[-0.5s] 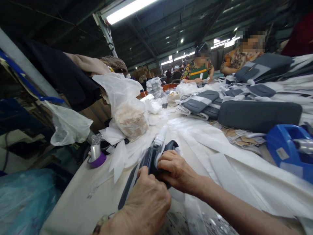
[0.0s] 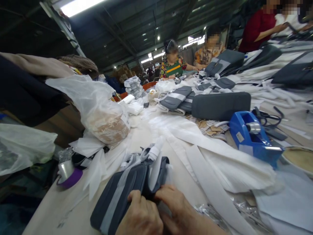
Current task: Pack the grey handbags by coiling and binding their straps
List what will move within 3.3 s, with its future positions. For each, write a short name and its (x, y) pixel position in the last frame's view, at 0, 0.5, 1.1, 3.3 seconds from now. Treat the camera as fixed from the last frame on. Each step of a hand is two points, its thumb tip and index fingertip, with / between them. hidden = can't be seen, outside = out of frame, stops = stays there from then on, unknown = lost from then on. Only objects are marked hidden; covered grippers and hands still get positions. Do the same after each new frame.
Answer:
grey handbag with wrapped straps: (128, 193) (139, 195) (141, 185) (145, 171)
right hand: (161, 211)/(153, 208) (162, 201)/(166, 200) (199, 194)/(187, 188) (171, 177)/(169, 160)

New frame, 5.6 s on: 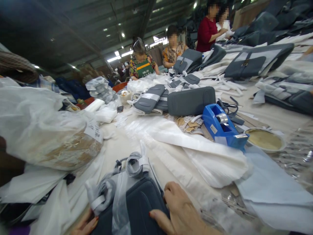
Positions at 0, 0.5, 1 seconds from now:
grey handbag with wrapped straps: (130, 209) (146, 215) (99, 211)
right hand: (157, 209)/(162, 204) (177, 187)/(171, 171) (64, 230)/outside

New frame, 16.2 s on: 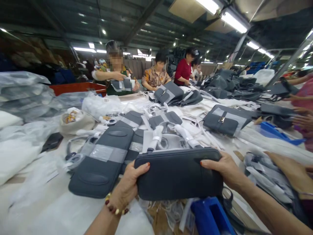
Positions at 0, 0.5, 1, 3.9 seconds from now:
grey handbag with wrapped straps: (179, 174) outside hidden hidden

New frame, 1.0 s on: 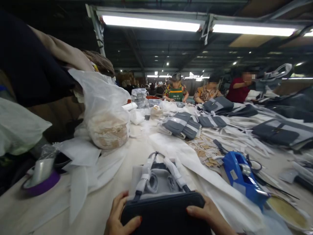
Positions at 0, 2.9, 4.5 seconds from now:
grey handbag with wrapped straps: (164, 214) (168, 204) (162, 205)
right hand: (188, 206)/(186, 201) (186, 181)/(187, 190) (176, 188)/(182, 184)

